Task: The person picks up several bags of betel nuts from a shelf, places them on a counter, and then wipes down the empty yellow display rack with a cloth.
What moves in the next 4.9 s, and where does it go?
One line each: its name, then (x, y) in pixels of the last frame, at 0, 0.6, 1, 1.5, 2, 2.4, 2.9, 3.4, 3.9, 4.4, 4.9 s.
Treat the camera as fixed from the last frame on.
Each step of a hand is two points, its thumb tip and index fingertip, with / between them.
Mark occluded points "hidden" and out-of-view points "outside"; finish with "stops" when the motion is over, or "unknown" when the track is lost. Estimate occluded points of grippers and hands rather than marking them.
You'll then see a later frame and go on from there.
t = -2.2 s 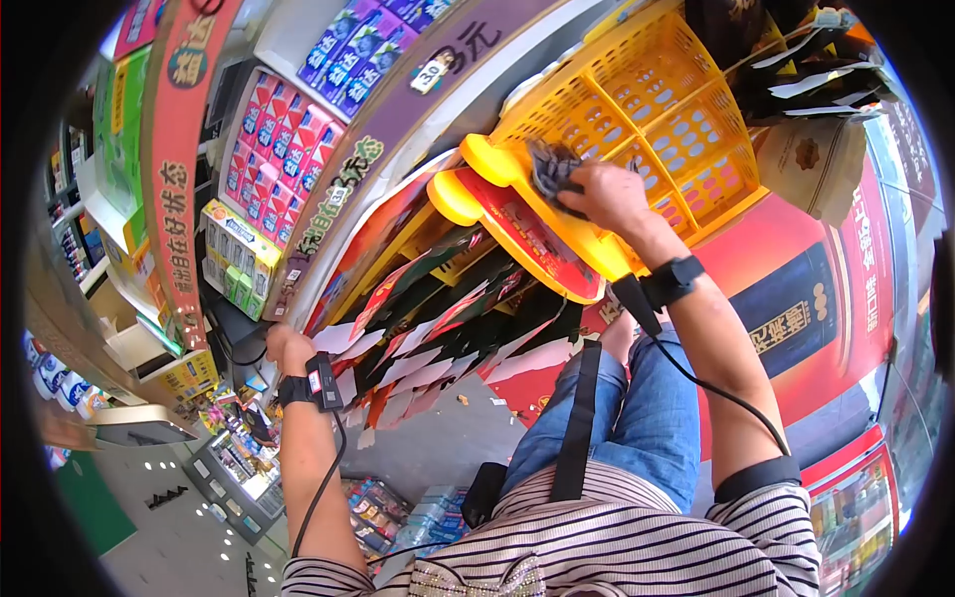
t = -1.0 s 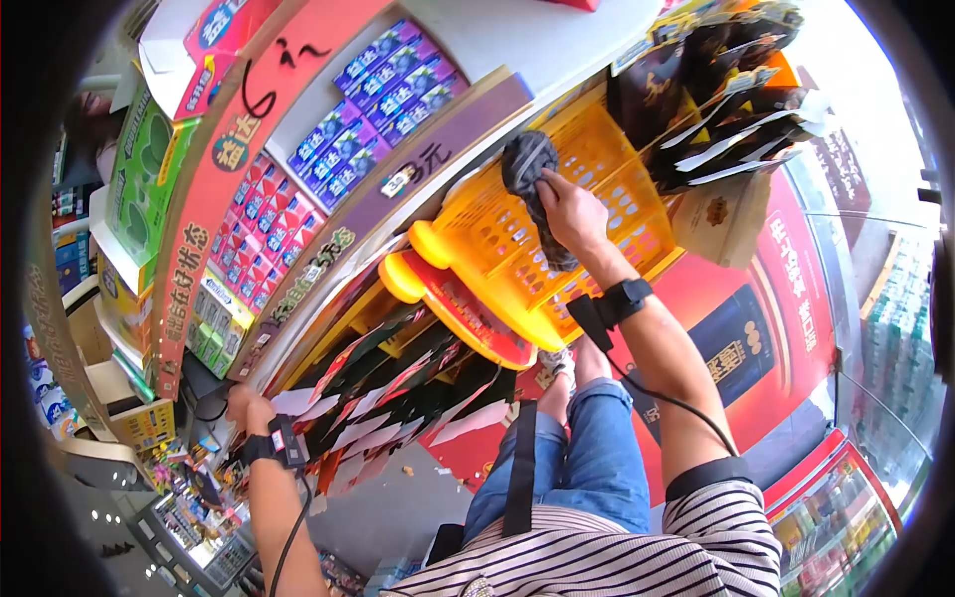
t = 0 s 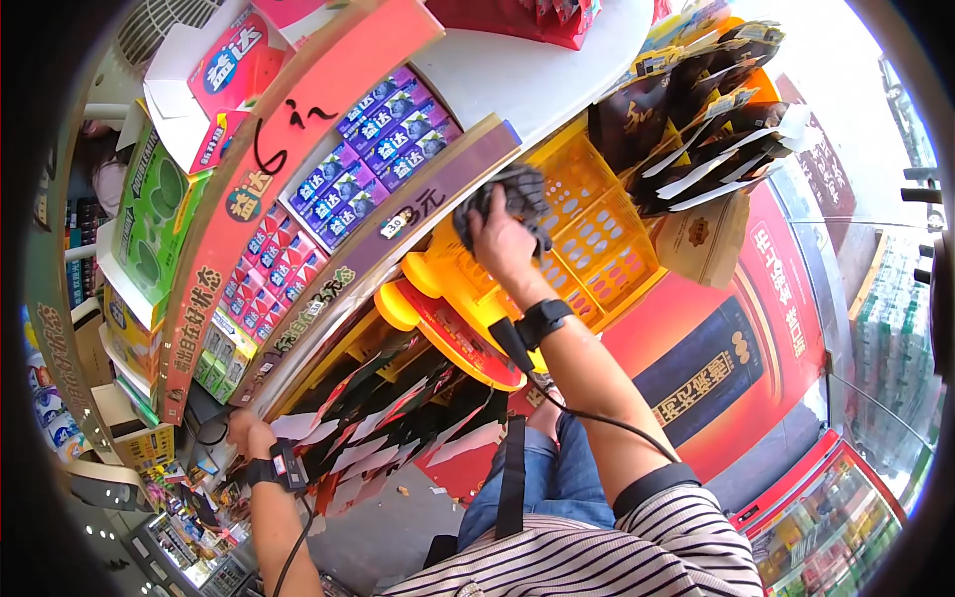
dark gray checked cloth: (507, 201) (551, 189) (510, 184) (500, 204) (494, 205) (465, 288) (628, 331) (492, 246) (556, 198) (575, 250) (635, 325)
left hand: (251, 424)/(245, 430) (245, 422)/(242, 425) (234, 420)/(244, 427) (235, 418)/(244, 427) (236, 419)/(243, 436) (233, 417)/(241, 435) (231, 415)/(239, 432) (247, 422)/(245, 421) stops
right hand: (478, 208)/(507, 182) (558, 142)/(583, 127) (502, 188)/(517, 182) (482, 212)/(497, 204) (473, 216)/(494, 202) (460, 276)/(466, 277) (656, 305)/(640, 303) (444, 255)/(451, 226) (556, 164)/(583, 143) (585, 244)/(578, 225) (644, 301)/(641, 300)

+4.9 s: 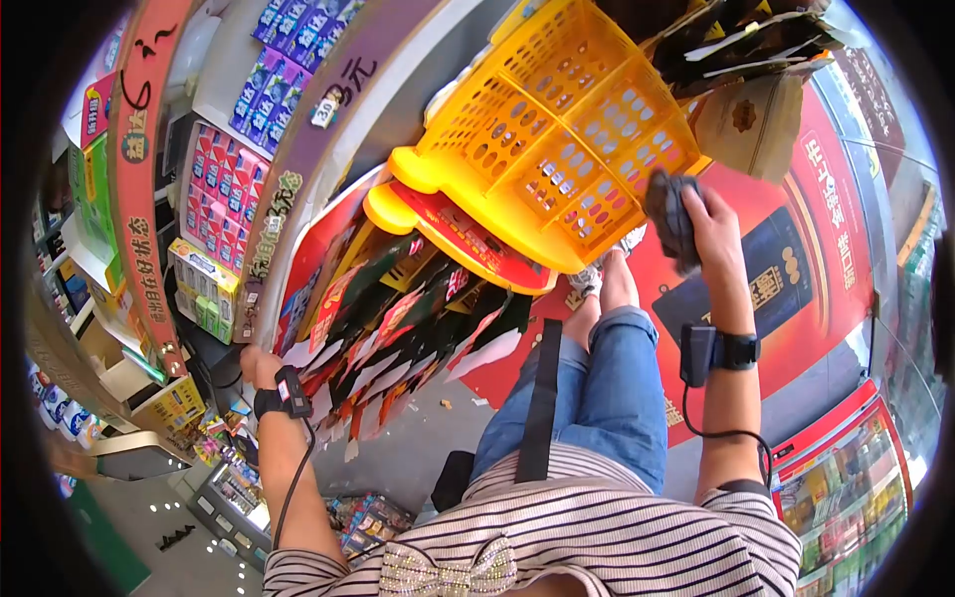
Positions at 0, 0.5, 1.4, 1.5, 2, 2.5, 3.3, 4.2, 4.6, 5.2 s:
dark gray checked cloth: (671, 218) (557, 116) (471, 165) (477, 186) (489, 153) (497, 135) (532, 128) (529, 120) (519, 163) (494, 161)
right hand: (681, 189)/(678, 188) (483, 130)/(497, 114) (442, 156)/(433, 152) (456, 174)/(450, 168) (479, 180)/(479, 171) (484, 120)/(497, 124) (475, 138)/(487, 129) (477, 134)/(505, 115) (446, 155)/(459, 151) (506, 112)/(494, 124)

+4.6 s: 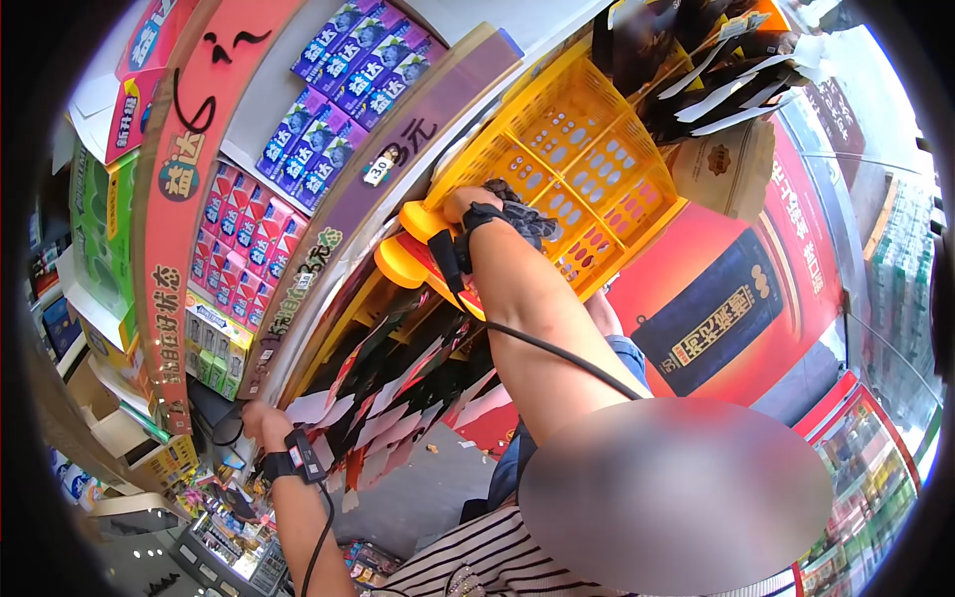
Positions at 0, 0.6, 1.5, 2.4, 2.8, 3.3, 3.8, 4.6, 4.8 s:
dark gray checked cloth: (516, 215) (509, 218) (587, 307) (547, 233) (545, 231) (544, 236) (552, 227) (555, 232) (532, 248)
right hand: (448, 208)/(458, 203) (522, 172)/(508, 182) (613, 267)/(599, 272) (533, 239)/(540, 204) (526, 248)/(533, 230) (536, 232)/(544, 207) (521, 238)/(535, 221) stops

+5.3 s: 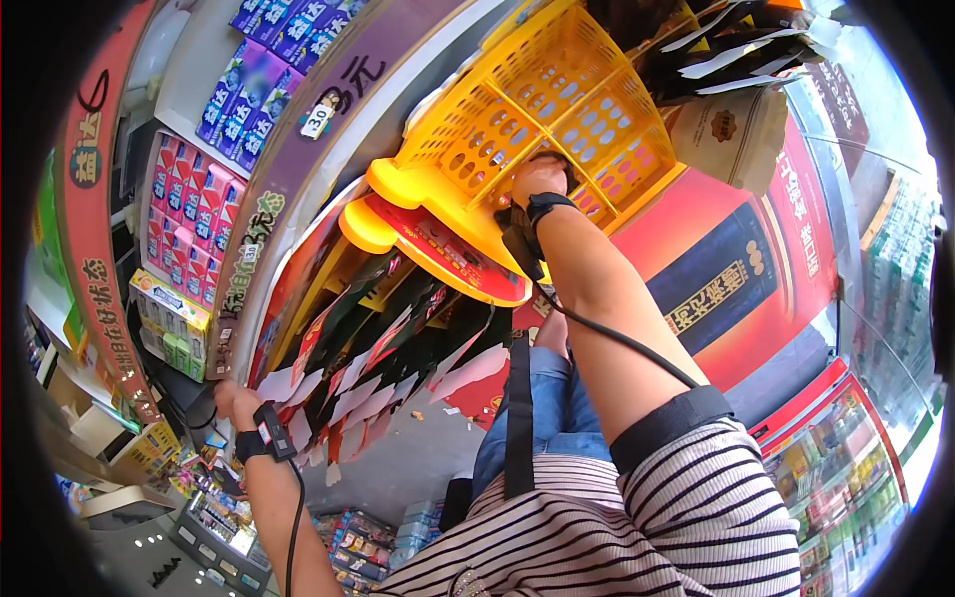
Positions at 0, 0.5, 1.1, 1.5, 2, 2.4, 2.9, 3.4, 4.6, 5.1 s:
dark gray checked cloth: (537, 187) (514, 216) (529, 190) (523, 216) (540, 186) (535, 186) (556, 223) (542, 172) (541, 179) (544, 182)
right hand: (522, 184)/(543, 162) (507, 198)/(520, 189) (516, 203)/(520, 177) (513, 204)/(515, 193) (517, 191)/(529, 180) (528, 196)/(538, 187) (494, 195)/(511, 185) (533, 198)/(542, 187) (536, 199)/(543, 194) (517, 221)/(497, 203)

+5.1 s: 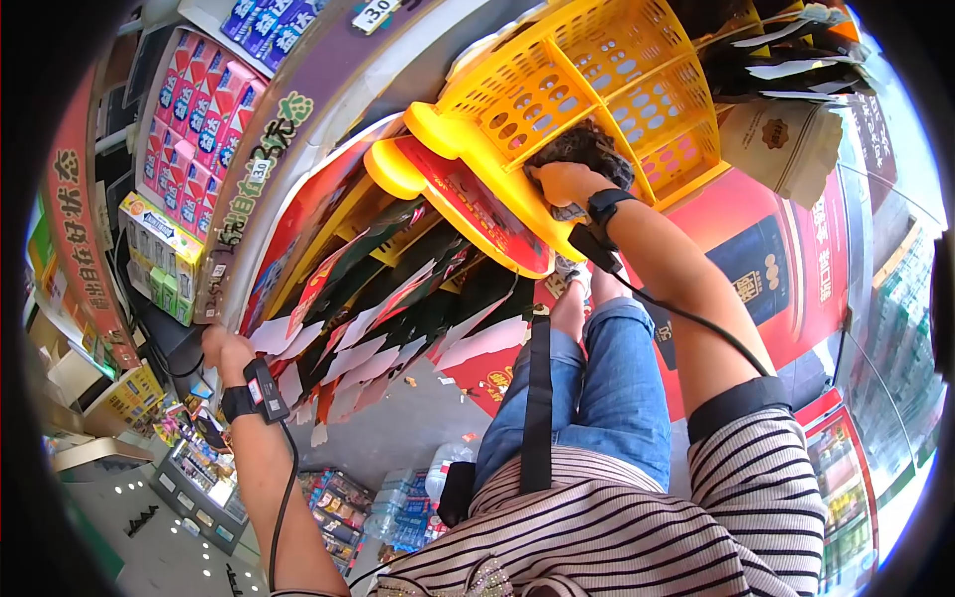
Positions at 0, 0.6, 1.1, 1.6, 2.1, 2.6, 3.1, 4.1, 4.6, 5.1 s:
dark gray checked cloth: (585, 155) (582, 146) (599, 147) (595, 146) (582, 148) (726, 278) (676, 297) (635, 241) (588, 183) (605, 190)
right hand: (551, 190)/(532, 169) (591, 170)/(593, 164) (562, 181)/(554, 171) (558, 180)/(552, 173) (570, 169)/(573, 157) (756, 275)/(745, 270) (700, 271)/(685, 257) (655, 212)/(632, 199) (532, 164)/(553, 140) (553, 186)/(554, 181)

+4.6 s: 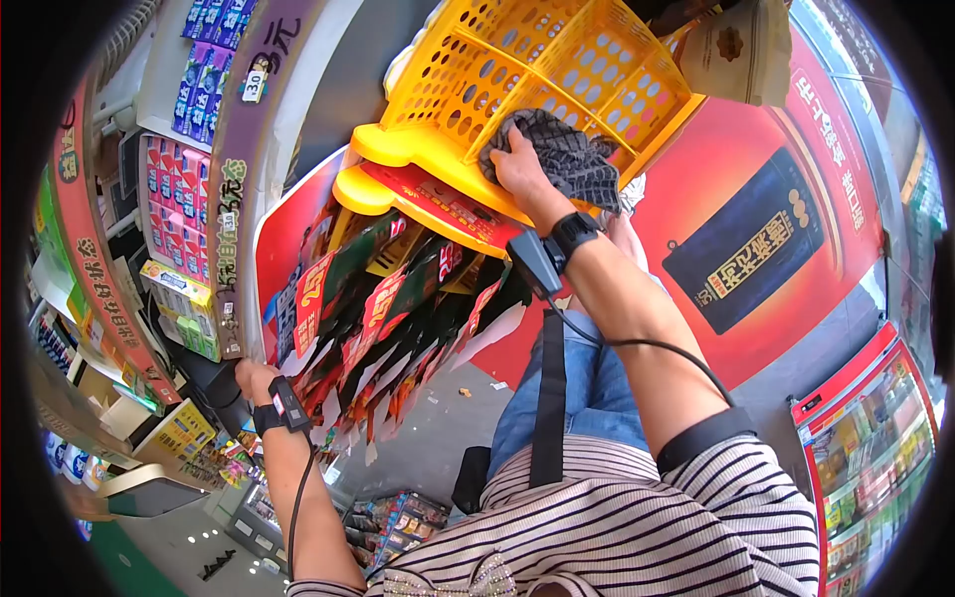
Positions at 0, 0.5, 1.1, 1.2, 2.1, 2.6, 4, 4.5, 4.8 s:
dark gray checked cloth: (558, 155) (567, 156) (588, 122) (539, 116) (575, 129) (565, 127) (580, 136) (565, 151) (556, 133)
right hand: (496, 152)/(512, 123) (512, 167)/(516, 161) (580, 89)/(575, 82) (541, 137)/(538, 129) (524, 160)/(521, 154) (520, 151)/(523, 148) (511, 123)/(522, 110) (532, 122)/(527, 114) (516, 97)/(522, 96)

